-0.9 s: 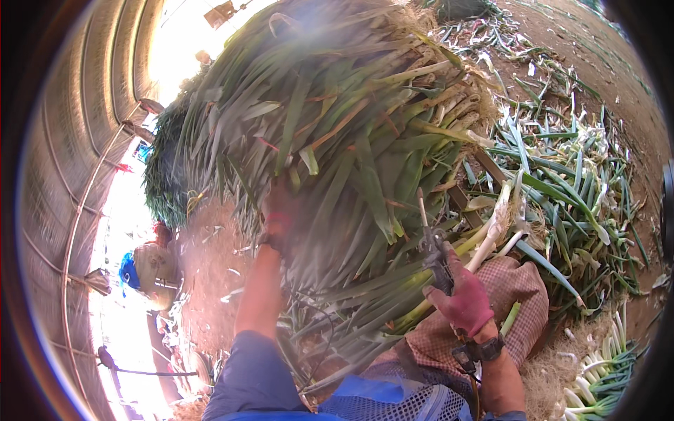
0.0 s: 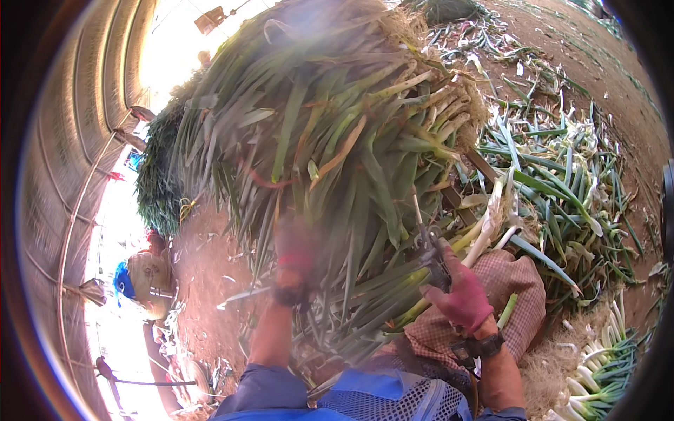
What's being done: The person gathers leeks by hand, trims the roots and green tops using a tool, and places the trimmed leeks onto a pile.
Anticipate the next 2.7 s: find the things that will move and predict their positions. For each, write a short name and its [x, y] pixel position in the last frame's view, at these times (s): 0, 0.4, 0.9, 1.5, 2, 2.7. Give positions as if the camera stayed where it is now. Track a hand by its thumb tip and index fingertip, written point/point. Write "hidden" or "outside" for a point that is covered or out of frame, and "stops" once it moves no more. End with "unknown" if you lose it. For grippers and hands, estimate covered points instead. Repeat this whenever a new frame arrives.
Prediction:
metal trimming tool with long nozzle: [432, 256] [428, 242] [414, 188] [437, 161] [429, 202] [401, 221]
leek with white stalk: [384, 95] [384, 95] [384, 95] [386, 132] [416, 182] [446, 236]
red twine: [265, 182] [285, 239] [267, 224] [266, 230] [265, 236] [265, 236]
left hand: [318, 223]/[309, 214] [338, 269]/[330, 263] [326, 260]/[311, 244] [386, 150]/[373, 135] [405, 214]/[397, 198] [355, 187]/[350, 175]
right hand: [427, 288]/[444, 241] [427, 281]/[445, 230] [409, 221]/[429, 174] [428, 181]/[448, 145] [428, 230]/[444, 179] [397, 255]/[415, 205]

